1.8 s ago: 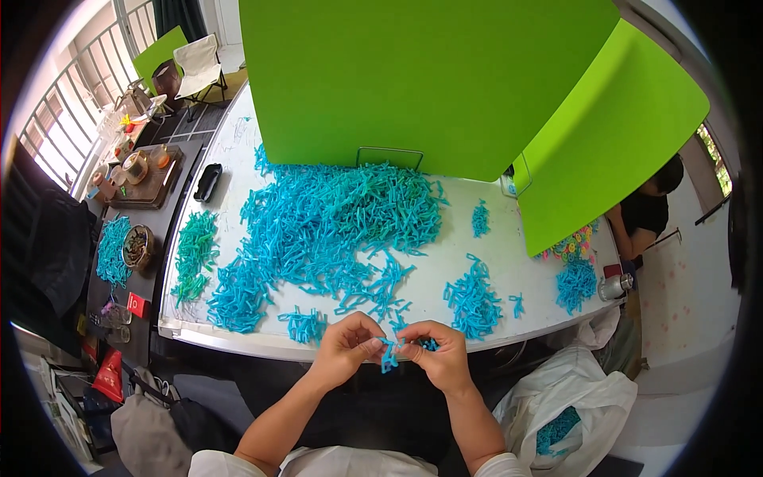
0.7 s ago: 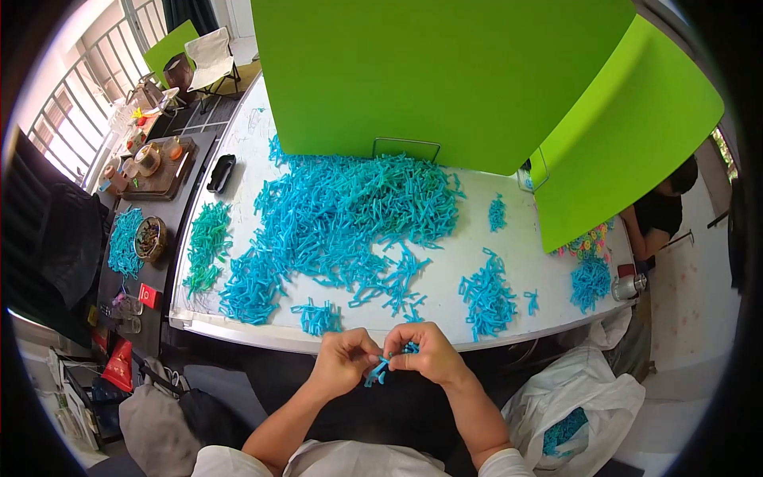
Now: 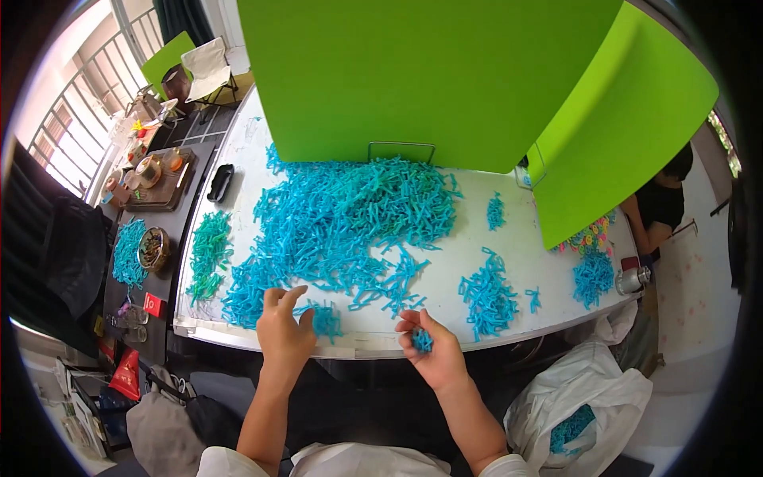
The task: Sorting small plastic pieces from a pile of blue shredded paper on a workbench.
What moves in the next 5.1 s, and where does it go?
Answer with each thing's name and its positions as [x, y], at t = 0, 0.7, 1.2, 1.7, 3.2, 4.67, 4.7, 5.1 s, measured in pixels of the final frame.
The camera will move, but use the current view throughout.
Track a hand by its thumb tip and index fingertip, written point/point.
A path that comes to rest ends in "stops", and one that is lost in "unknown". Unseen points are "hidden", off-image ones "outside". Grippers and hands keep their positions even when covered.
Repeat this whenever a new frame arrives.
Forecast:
handful of small blue plastic parts: [422, 341] [432, 338] hidden hidden [441, 339] [440, 343] [438, 344] [436, 338]
blue plastic piece: hidden hidden hidden [459, 285] [398, 353] [300, 332] [300, 332] hidden
left hand: [308, 311]/[306, 299] [403, 325]/[402, 320] [459, 283]/[458, 277] [443, 284]/[438, 276] [393, 337]/[399, 336] [316, 331]/[313, 324] [329, 334]/[327, 328] [424, 354]/[424, 344]
right hand: [424, 312]/[404, 315] [440, 310]/[420, 308] [474, 324]/[464, 311] [478, 317]/[478, 307] [410, 345]/[411, 337] [447, 316]/[425, 320] [451, 312]/[425, 318] [453, 309]/[426, 309]

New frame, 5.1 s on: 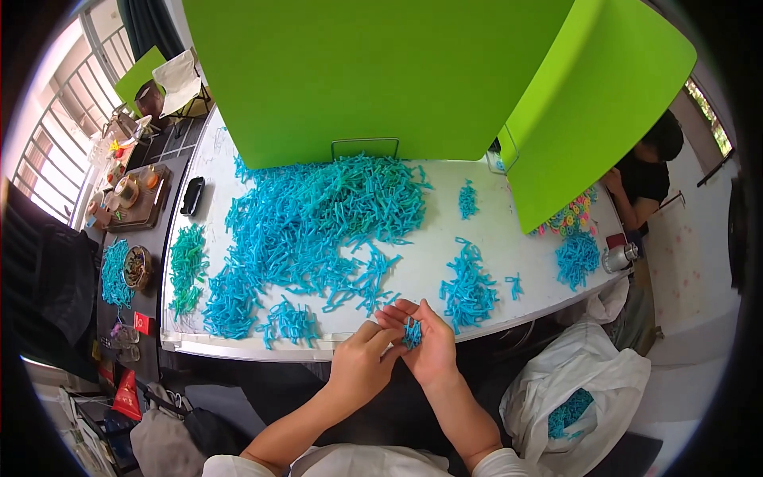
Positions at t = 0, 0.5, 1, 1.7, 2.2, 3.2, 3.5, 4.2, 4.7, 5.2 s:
handful of small blue plastic parts: [412, 333] [416, 345] [440, 335] [474, 319] [417, 333] [406, 343] [399, 345] [397, 342] [408, 330] hidden
blue plastic piece: hidden hidden hidden [404, 273] [384, 325] [375, 366] [369, 369] hidden hidden hidden
left hand: [401, 350]/[400, 340] [388, 332]/[393, 326] [441, 301]/[440, 283] [406, 283]/[414, 262] [371, 336]/[379, 318] [374, 347]/[374, 350] [365, 353]/[365, 354] [288, 328]/[284, 316] [400, 348]/[395, 342] [421, 332]/[419, 324]
right hand: [428, 302]/[400, 304] [416, 315]/[401, 320] [494, 304]/[488, 305] [461, 306]/[458, 300] [388, 333]/[390, 321] [387, 351]/[384, 343] [372, 356]/[373, 347] [402, 311]/[380, 317] [433, 302]/[403, 304] [430, 337]/[425, 331]

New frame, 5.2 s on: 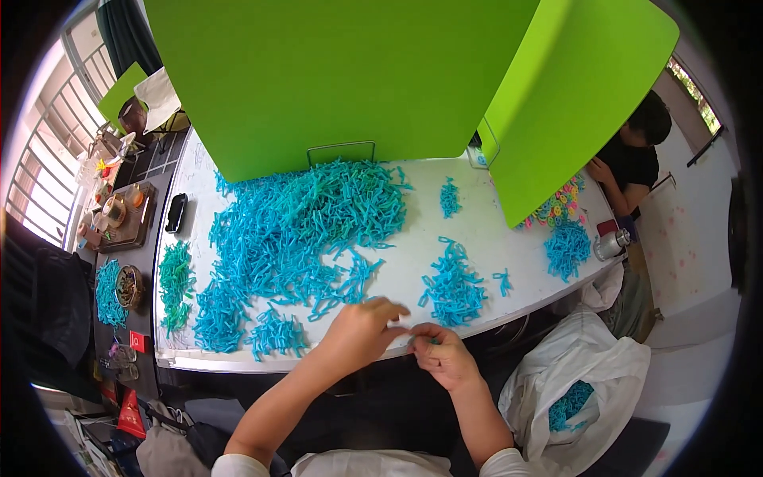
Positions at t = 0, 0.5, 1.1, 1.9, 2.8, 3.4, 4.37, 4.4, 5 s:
handful of small blue plastic parts: hidden hidden [432, 332] [417, 344] [380, 363] [372, 364] [381, 346] [382, 346] hidden
blue plastic piece: hidden hidden [345, 339] [356, 375] [345, 381] [342, 384] hidden hidden hidden
left hand: [408, 337]/[405, 328] [417, 299]/[408, 294] [336, 348]/[332, 342] [345, 376]/[346, 371] [340, 365]/[340, 365] [340, 370]/[336, 371] [364, 354]/[361, 350] [367, 352]/[364, 347] [369, 336]/[371, 333]
right hand: [418, 340]/[412, 334] [456, 320]/[449, 321] [412, 326]/[407, 323] [383, 342]/[386, 329] [355, 371]/[347, 364] [345, 373]/[344, 366] [396, 314]/[364, 317] [396, 314]/[365, 317] [383, 336]/[379, 341]

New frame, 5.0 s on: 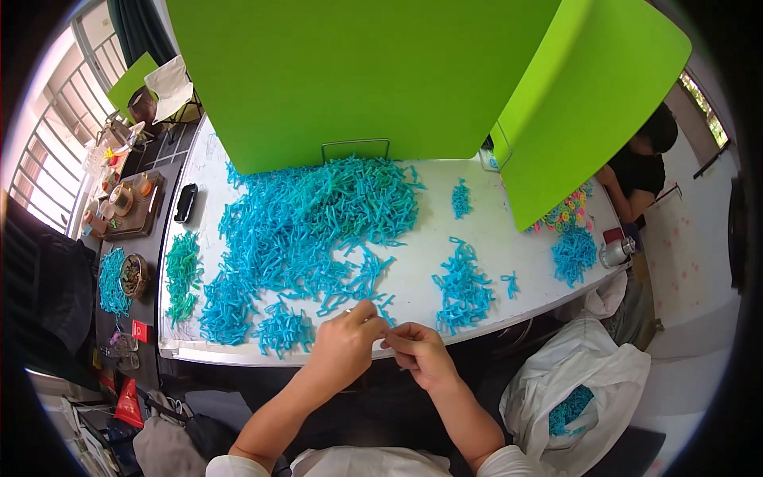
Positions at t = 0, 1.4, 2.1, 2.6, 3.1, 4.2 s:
blue plastic piece: hidden [376, 355] [377, 368] [518, 287] hidden hidden
left hand: [380, 333]/[382, 329] [365, 343]/[365, 338] [376, 352]/[372, 353] [386, 361]/[388, 346] [414, 364]/[411, 355] [419, 349]/[425, 343]
right hand: [393, 333]/[389, 338] [384, 353]/[384, 342] [383, 360]/[389, 350] [533, 287]/[535, 277] [479, 292]/[465, 296] [438, 337]/[433, 344]

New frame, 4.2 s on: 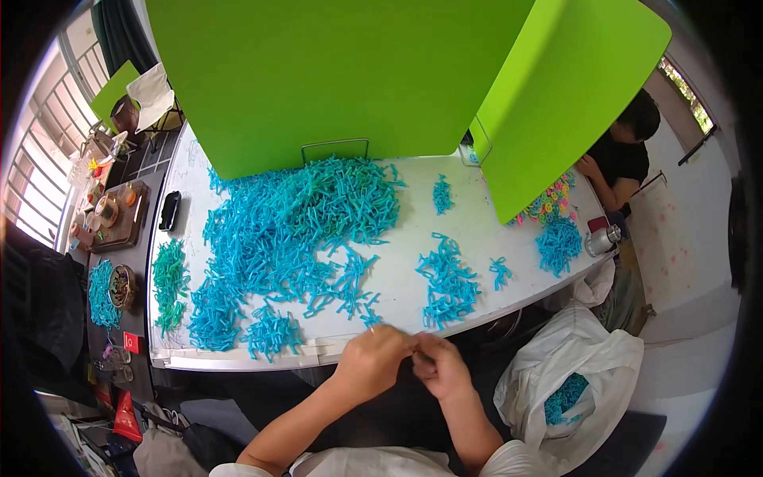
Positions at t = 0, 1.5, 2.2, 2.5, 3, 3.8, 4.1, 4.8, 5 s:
handful of small blue plastic parts: hidden [407, 349] [407, 347] hidden hidden [411, 346] [433, 347] [442, 337] [445, 334]
blue plastic piece: hidden [367, 363] [373, 362] [485, 288] hidden hidden hidden hidden hidden
blue plastic piece: hidden hidden hidden hidden hidden hidden hidden [411, 299] [404, 330]
left hand: [405, 345]/[410, 339] [361, 349]/[362, 348] [370, 343]/[368, 345] [374, 341]/[370, 320] [388, 355]/[388, 345] [380, 350]/[377, 346] [399, 339]/[397, 333] [407, 315]/[404, 312] [387, 335]/[389, 325]
right hand: [423, 333]/[418, 340] [379, 356]/[379, 349] [384, 350]/[383, 343] [484, 295]/[483, 283] [521, 267]/[504, 267] [413, 322]/[407, 332] [410, 349]/[409, 344] [444, 325]/[445, 320] [419, 327]/[420, 322]

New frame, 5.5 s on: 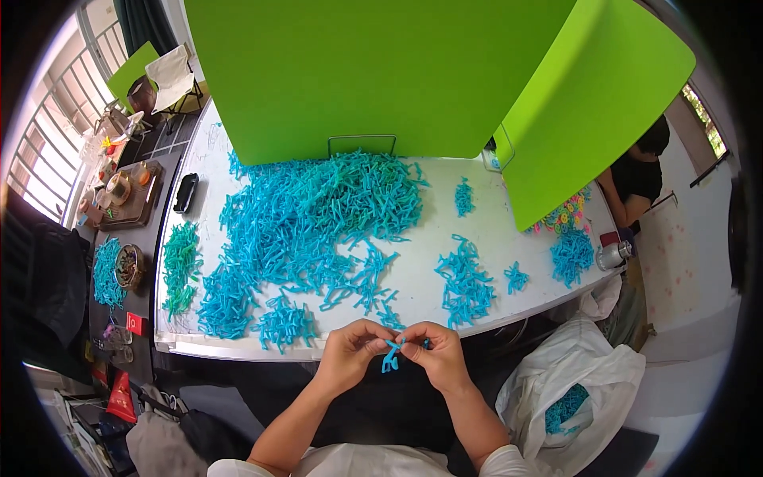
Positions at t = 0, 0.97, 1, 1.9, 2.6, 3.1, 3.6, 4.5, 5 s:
handful of small blue plastic parts: [427, 343] [427, 343] [428, 342] hidden [422, 329] hidden hidden hidden hidden
left hand: [386, 339]/[389, 336] [389, 348]/[391, 349] [390, 348]/[392, 349] [404, 355]/[406, 340] [409, 346]/[405, 341] [414, 339]/[415, 333] [431, 300]/[431, 296] [401, 307]/[401, 298] [390, 300]/[390, 298]
right hand: [401, 347]/[400, 341] [402, 355]/[400, 346] [403, 355]/[401, 347] [538, 264]/[527, 264] [445, 311]/[426, 309] [426, 326]/[418, 329] [481, 317]/[477, 316] [444, 316]/[444, 309] [414, 318]/[411, 313]

